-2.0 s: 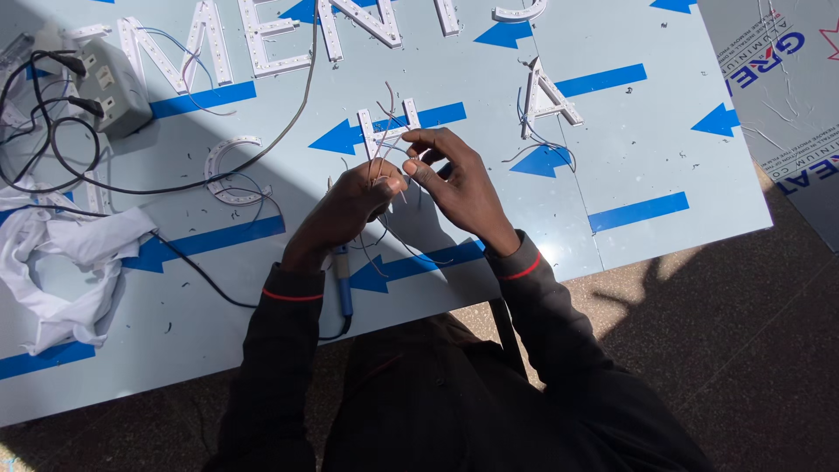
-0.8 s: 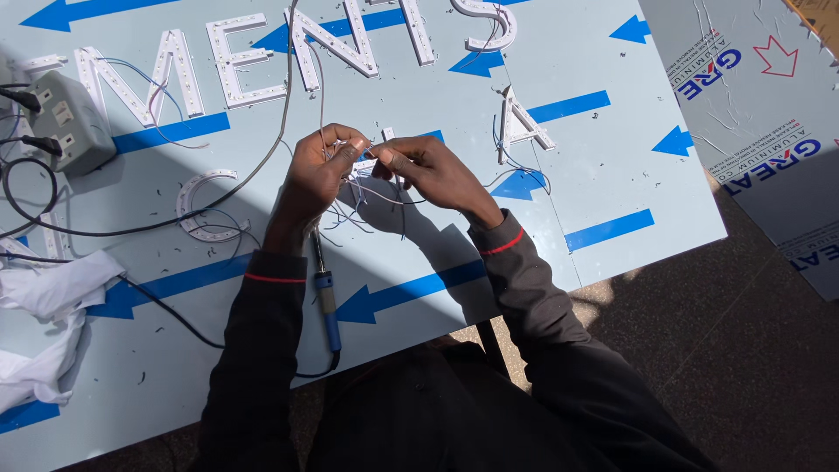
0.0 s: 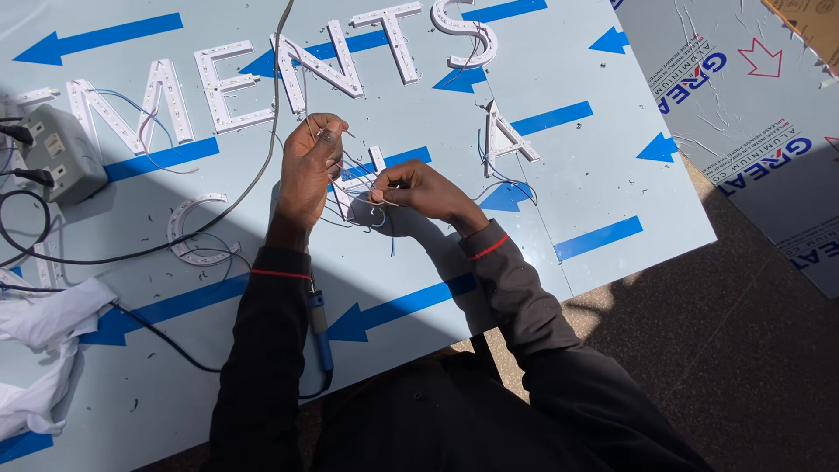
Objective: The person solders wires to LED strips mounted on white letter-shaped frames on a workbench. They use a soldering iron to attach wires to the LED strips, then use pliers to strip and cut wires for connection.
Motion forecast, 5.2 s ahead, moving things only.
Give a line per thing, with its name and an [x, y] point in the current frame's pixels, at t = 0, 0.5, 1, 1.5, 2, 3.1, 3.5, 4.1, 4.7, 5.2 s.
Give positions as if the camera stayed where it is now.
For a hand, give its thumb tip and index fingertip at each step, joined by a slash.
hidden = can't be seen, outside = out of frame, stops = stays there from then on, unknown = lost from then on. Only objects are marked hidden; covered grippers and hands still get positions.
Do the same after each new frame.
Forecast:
white cloth: [46, 347] [46, 347] [46, 347] [46, 347] [46, 347] [46, 347] [46, 347] [46, 347] [53, 328] [78, 324]
bunch of thin reddish wire pieces: [343, 170] [287, 203] [277, 186] [247, 197] [252, 185] [284, 175] [277, 195] hidden hidden hidden
left hand: [335, 123]/[346, 125] [291, 168]/[303, 170] [274, 158]/[292, 157] [231, 166]/[255, 162] [245, 159]/[280, 156] [263, 208]/[284, 210] [286, 209]/[299, 220] [169, 314]/[184, 303] [25, 376]/[10, 360] outside
right hand: [372, 188]/[368, 199] [464, 69]/[458, 67] [358, 109]/[364, 126] [428, 78]/[419, 92] [423, 107]/[417, 123] [286, 144]/[282, 142] [263, 169]/[273, 181] [254, 240]/[246, 230] [20, 392]/[13, 373] outside

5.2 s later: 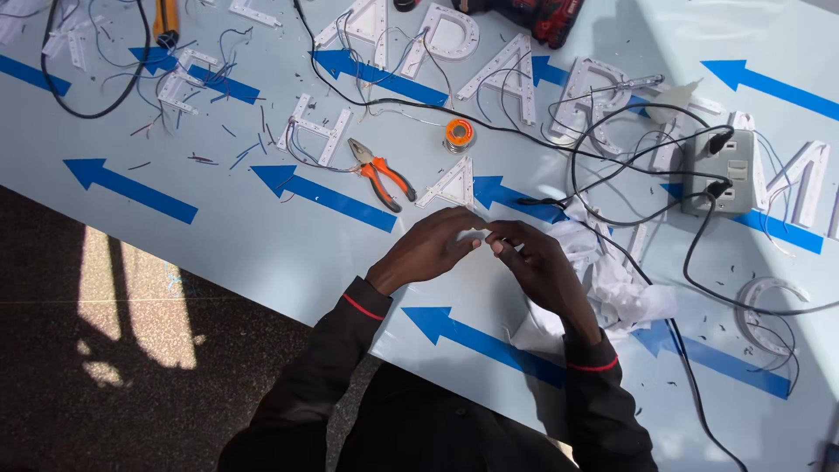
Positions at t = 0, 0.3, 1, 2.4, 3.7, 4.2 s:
bunch of thin blue wire pieces: hidden hidden [147, 78] outside outside outside
left hand: [475, 243]/[485, 232] [328, 155]/[341, 144] [111, 62]/[121, 59] outside/[81, 2] outside outside
right hand: [497, 243]/[486, 229] [411, 210]/[396, 197] [162, 113]/[171, 112] outside outside outside

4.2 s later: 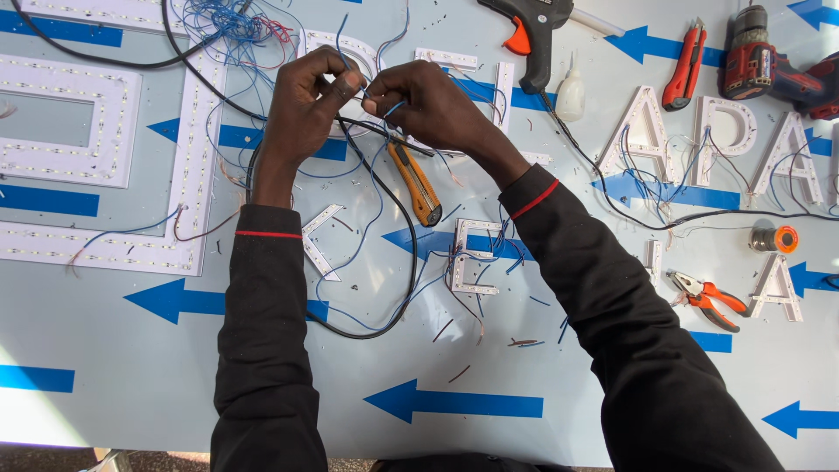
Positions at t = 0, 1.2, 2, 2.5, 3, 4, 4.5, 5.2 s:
bunch of thin blue wire pieces: [374, 102] [438, 113] [511, 171] [460, 173] [468, 180] [629, 245] outside outside
tangle of blue and red wire: [233, 24] [233, 24] [232, 33] [230, 25] [232, 14] [431, 115] hidden hidden
left hand: [360, 76]/[352, 89] [214, 81]/[228, 94] [226, 83]/[222, 85] [279, 142]/[264, 84] [283, 61]/[285, 61] [642, 238]/[635, 239] outside outside
right hand: [362, 107]/[372, 116] [437, 127]/[419, 117] [497, 168]/[486, 166] [448, 175]/[439, 175] [459, 178]/[448, 179] [632, 261]/[610, 247] outside outside

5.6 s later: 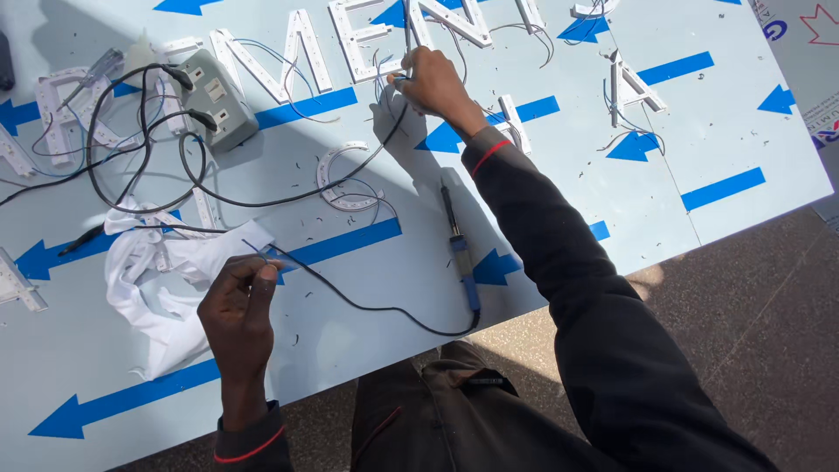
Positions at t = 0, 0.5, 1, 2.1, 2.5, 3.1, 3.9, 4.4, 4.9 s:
orange-handled pliers: outside outside outside outside outside outside outside outside [59, 297]
white cloth: [170, 288] [170, 288] [170, 288] [170, 288] [170, 288] [156, 278] [127, 330] [119, 333] [140, 320]
bunch of thin blue wire pieces: [393, 81] [484, 7] hidden hidden hidden hidden hidden hidden hidden
left hand: [271, 269]/[275, 265] [324, 250]/[324, 249] [477, 133]/[475, 131] [466, 228]/[450, 242] [439, 255]/[432, 263] [231, 274]/[224, 265] [152, 348]/[150, 334] outside [79, 332]/[42, 330]
right hand: [387, 77]/[404, 65] [491, 6]/outside [496, 132]/[472, 135] [539, 147]/[529, 153] [490, 215]/[484, 220] [455, 268]/[485, 257] [351, 297]/[370, 288] [141, 382]/[136, 370] [42, 320]/[53, 289]

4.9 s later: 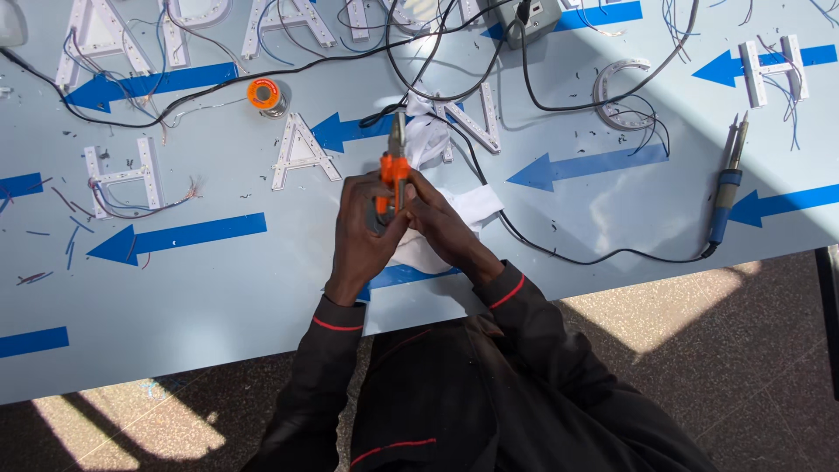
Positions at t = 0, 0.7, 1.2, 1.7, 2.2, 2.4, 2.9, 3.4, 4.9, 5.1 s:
orange-handled pliers: [393, 170] [584, 170] [685, 211] [687, 172] [616, 177] [615, 202] stops
orange spool of solder wire: [267, 97] [516, 159] [652, 249] [657, 216] [539, 165] stops
white LED letter C: [604, 94] [604, 94] [604, 94] [604, 94] [604, 94] [604, 94] [585, 102] [627, 85] [587, 97] [588, 99]
grey power cable: [623, 96] [623, 96] [623, 96] [623, 96] [584, 114] [591, 113] [586, 57] [620, 61] stops
left hand: [406, 206]/[389, 196] [523, 170]/[528, 148] [654, 201]/[635, 187] [514, 60]/[518, 57] [579, 102]/[575, 109] [585, 98]/[584, 111] [534, 62]/[530, 62] [588, 138]/[592, 139] [582, 101]/[566, 100] [585, 102]/[569, 100]
right hand: [403, 185]/[382, 162] [569, 185]/[556, 154] [661, 242]/[658, 199] [667, 196]/[661, 177] [620, 193]/[609, 179] [636, 181]/[620, 170] [602, 134]/[593, 130] [620, 134]/[607, 128] [601, 133]/[579, 115] [605, 132]/[584, 111]

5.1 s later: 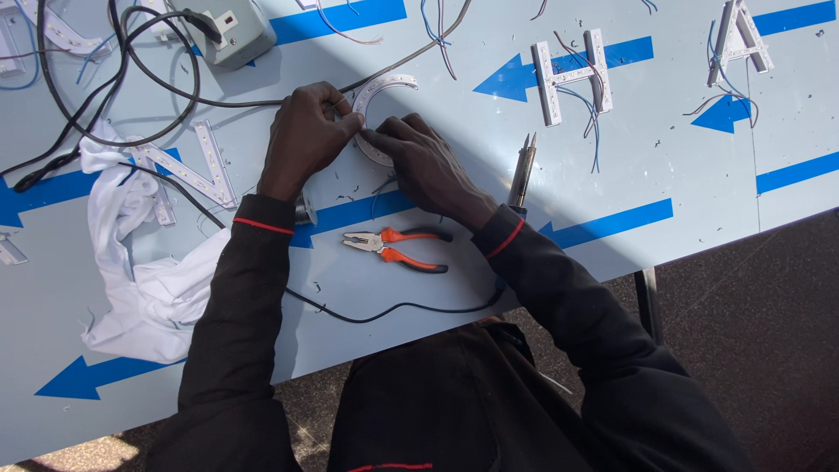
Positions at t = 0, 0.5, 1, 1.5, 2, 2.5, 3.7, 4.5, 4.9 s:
blue-handled soldering iron: [519, 191] [519, 191] [519, 191] [519, 191] [519, 191] [519, 191] [519, 191] [565, 207] [555, 166]
left hand: [363, 118]/[348, 114] [364, 122]/[350, 120] [358, 121]/[353, 119] [365, 118]/[345, 121] [361, 119]/[346, 122] [359, 118]/[344, 110] [362, 175]/[356, 179] [353, 132]/[350, 124] [348, 211]/[352, 208]
right hand: [394, 153]/[361, 132] [395, 143]/[362, 136] [400, 151]/[361, 131] [392, 169]/[360, 140] [411, 160]/[362, 142] [394, 154]/[360, 134] [395, 170]/[392, 174] [602, 281]/[639, 240] [610, 199]/[599, 180]

